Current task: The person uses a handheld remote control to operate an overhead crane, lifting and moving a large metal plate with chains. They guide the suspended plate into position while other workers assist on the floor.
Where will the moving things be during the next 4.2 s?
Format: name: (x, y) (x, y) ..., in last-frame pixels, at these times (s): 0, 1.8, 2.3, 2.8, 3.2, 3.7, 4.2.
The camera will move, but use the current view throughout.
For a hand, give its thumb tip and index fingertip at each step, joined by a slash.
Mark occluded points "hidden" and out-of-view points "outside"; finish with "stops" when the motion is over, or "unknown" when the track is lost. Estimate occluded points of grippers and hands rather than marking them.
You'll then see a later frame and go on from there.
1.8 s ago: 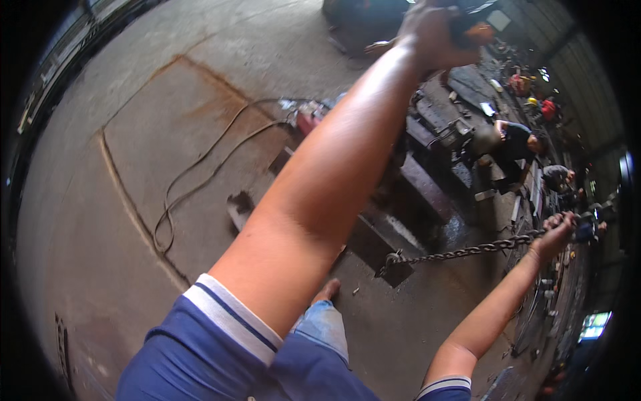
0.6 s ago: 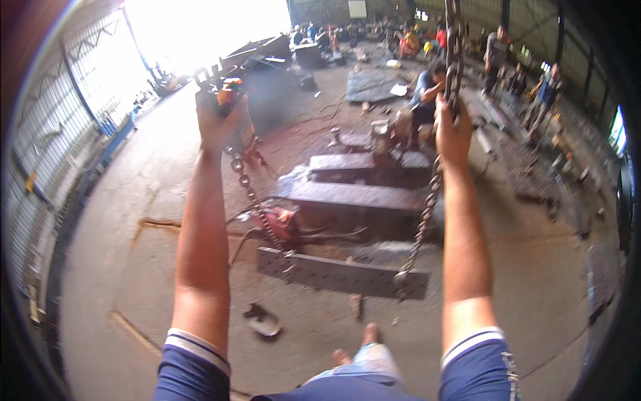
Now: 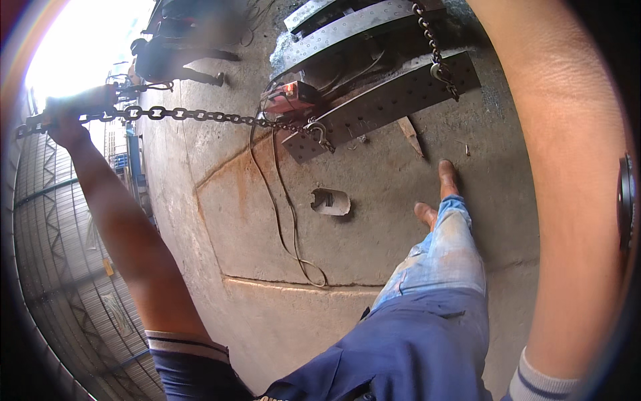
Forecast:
orange crane remote control: (88, 102) (79, 97) (81, 110) (55, 109) (60, 85) (71, 71) (78, 43)
long perforated steel plate: (381, 105) (255, 26) (250, 24) (166, 119) (174, 137) (134, 118) (116, 80)
lifting chain with hook: (165, 113) (149, 113) (139, 120) (130, 120) (143, 101) (138, 83) (137, 50)
left hand: (68, 97)/(68, 102) (74, 89)/(63, 93) (67, 108)/(60, 114) (46, 101)/(38, 108) (56, 84)/(48, 85) (58, 70)/(56, 67) unknown

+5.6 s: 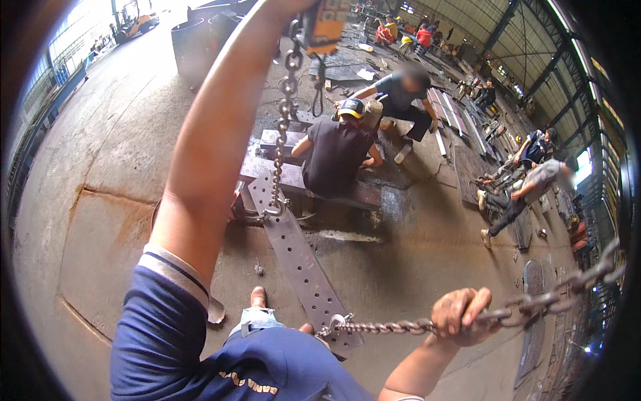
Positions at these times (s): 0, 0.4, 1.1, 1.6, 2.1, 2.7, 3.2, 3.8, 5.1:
orange crane remote control: (327, 22) (359, 22) (305, 79) (260, 232) (265, 235) (272, 191) (278, 186) (270, 169) (269, 102)
long perforated steel plate: (295, 256) (260, 220) (242, 193) (263, 214) (240, 189) (249, 223) (248, 220) (254, 191) (280, 162)
lifting chain with hook: (286, 105) (286, 93) (256, 92) outside outside outside outside outside (303, 41)
lifting chain with hook: (481, 318) (458, 342) (447, 327) (399, 319) (573, 249) (533, 232) (460, 263) (364, 289) (418, 302)
left hand: outside outside (314, 58)/(322, 46) (262, 213)/(270, 213) (265, 227)/(273, 234) (269, 179)/(280, 176) (274, 174)/(284, 165) (269, 155)/(276, 148) (277, 101)/(282, 87)
right hand: (504, 327)/(468, 317) (504, 349)/(495, 334) (517, 346)/(516, 330) (483, 324)/(482, 310) (446, 300)/(446, 288) (430, 300)/(430, 278) (441, 297)/(439, 270) (457, 320)/(447, 290) (478, 342)/(470, 311)

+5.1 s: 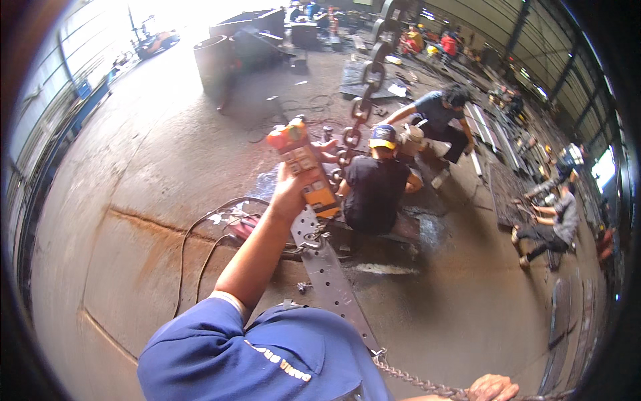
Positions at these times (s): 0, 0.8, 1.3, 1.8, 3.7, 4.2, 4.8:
orange crane remote control: (306, 170) (315, 157) (295, 152) (264, 139) (224, 61) (238, 48) (260, 41)
long perforated steel plate: (327, 273) (330, 286) (270, 235) (229, 218) (190, 126) (200, 99) (220, 78)
lifting chain with hook: (357, 120) (340, 130) (290, 113) (247, 112) (226, 43) (232, 37) (254, 27)
lifting chain with hook: (451, 392) (440, 388) (408, 382) (368, 386) (214, 183) (219, 114) (238, 66)
left hand: (316, 172)/(320, 149) (319, 151)/(317, 134) (299, 140)/(305, 131) (263, 122)/(273, 119) (224, 49)/(230, 48) (239, 40)/(244, 40) (260, 34)/(265, 35)
right hand: outside outside outside outside (204, 130)/(214, 126) (226, 64)/(239, 58) (247, 39)/(252, 38)

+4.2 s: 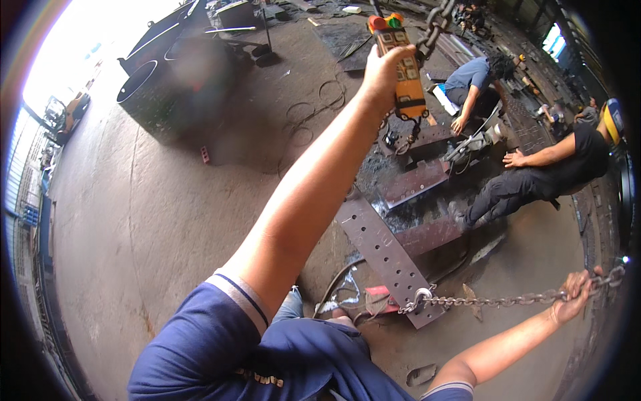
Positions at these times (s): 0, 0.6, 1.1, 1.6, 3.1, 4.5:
orange crane remote control: (401, 68) (343, 22) (336, 5) (365, 2) outside outside
long perforated steel plate: (379, 246) (310, 134) (331, 49) (374, 31) (375, 13) outside
lifting chain with hook: (426, 48) outside outside outside outside outside
lifting chain with hook: (526, 299) (499, 174) (458, 75) (466, 46) (457, 30) outside
left hand: (412, 48)/(405, 44) (347, 9)/(346, 9) outside outside outside outside
right hand: (588, 280)/(593, 265) (544, 132)/(547, 129) (479, 60)/(487, 61) (475, 38)/(474, 47) (458, 23)/(459, 33) outside

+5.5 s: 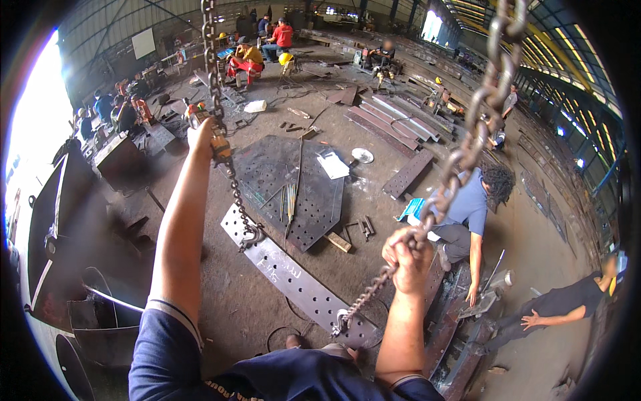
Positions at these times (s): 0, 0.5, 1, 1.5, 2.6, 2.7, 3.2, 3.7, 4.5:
orange crane remote control: (210, 135) (242, 322) (237, 396) (253, 394) (226, 324) (226, 325) (220, 323) (177, 302) (191, 309)
long perforated steel plate: (290, 281) (253, 256) (249, 278) (229, 278) (237, 265) (236, 265) (219, 250) (199, 238) (177, 219)
lifting chain with hook: (217, 110) (158, 137) (158, 137) (158, 137) (158, 137) (158, 137) (158, 137) (194, 101) (170, 108)
lifting chain with hook: (436, 209) (333, 169) (338, 138) (298, 125) (307, 185) (307, 185) (110, 152) stops
left hand: (213, 117)/(209, 119) (252, 324)/(241, 318) outside (264, 400)/(252, 398) (232, 328)/(224, 329) (233, 329)/(225, 329) (222, 325)/(217, 326) (183, 300)/(177, 303) (188, 303)/(187, 305)
right hand: (396, 243)/(396, 243) (307, 174)/(309, 164) (323, 143)/(324, 142) (280, 130)/(281, 129) (297, 193)/(299, 187) (297, 191)/(300, 185) (250, 199)/(257, 193) (170, 193)/(177, 178) (147, 173)/(152, 173)

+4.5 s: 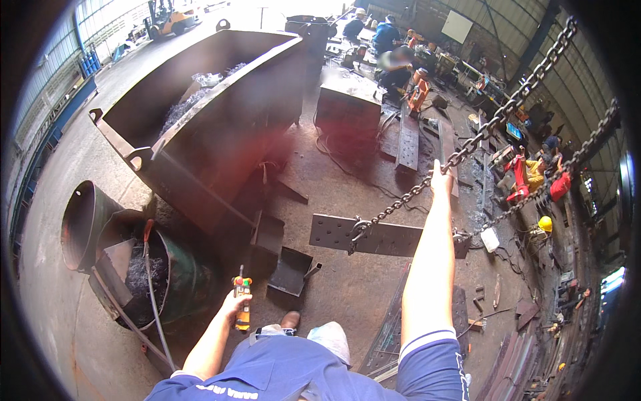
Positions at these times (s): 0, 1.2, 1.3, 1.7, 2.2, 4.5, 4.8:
orange crane remote control: (242, 303) (382, 220) (383, 219) (385, 215) (386, 207) (509, 180) (525, 189)
long perforated steel plate: (387, 239) (406, 186) (404, 185) (409, 178) (420, 179) (492, 228) (497, 224)
lifting chain with hook: (461, 155) (419, 138) (426, 146) (443, 163) (462, 182) (462, 161) (493, 182)
lifting chain with hook: (541, 188) (541, 188) (541, 188) (541, 188) (541, 188) (552, 264) (550, 273)
left hand: (251, 298)/(247, 294) (391, 212)/(381, 207) (391, 211)/(382, 206) (395, 208)/(385, 202) (395, 201)/(383, 195) (499, 183)/(508, 173) (520, 192)/(522, 182)
right hand: (435, 160)/(435, 168) (420, 145)/(419, 154) (426, 146)/(423, 155) (441, 156)/(439, 164) (461, 172)/(458, 181) (534, 276)/(532, 279) (541, 283)/(538, 285)

